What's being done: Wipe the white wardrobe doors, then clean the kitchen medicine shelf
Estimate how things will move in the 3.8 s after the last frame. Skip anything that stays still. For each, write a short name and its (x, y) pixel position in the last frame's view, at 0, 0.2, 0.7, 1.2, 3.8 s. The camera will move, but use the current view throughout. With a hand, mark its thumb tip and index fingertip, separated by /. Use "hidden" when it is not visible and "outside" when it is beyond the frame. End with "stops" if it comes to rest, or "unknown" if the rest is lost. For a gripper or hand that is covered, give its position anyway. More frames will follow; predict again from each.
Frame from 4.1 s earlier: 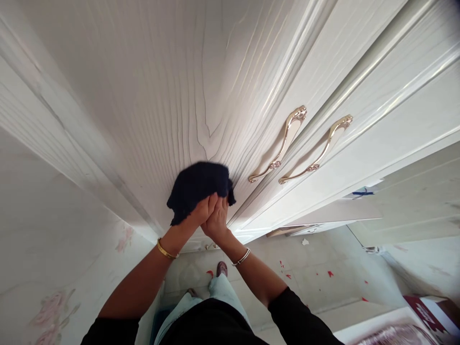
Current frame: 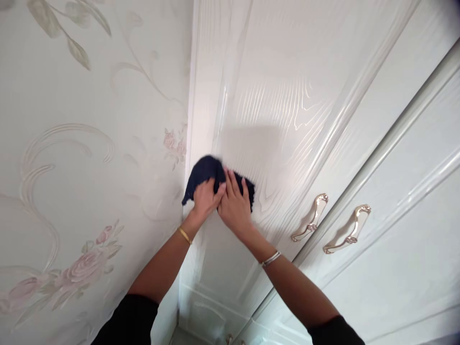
dark navy cleaning cloth: (214, 179) (216, 112) (203, 172) (224, 60) (195, 224)
left hand: (224, 171)/(215, 172) (225, 108)/(213, 100) (206, 169)/(200, 169) (219, 63)/(214, 59) (204, 225)/(202, 236)
right hand: (222, 194)/(217, 175) (218, 128)/(218, 106) (207, 182)/(199, 163) (234, 71)/(223, 91) (201, 256)/(201, 238)

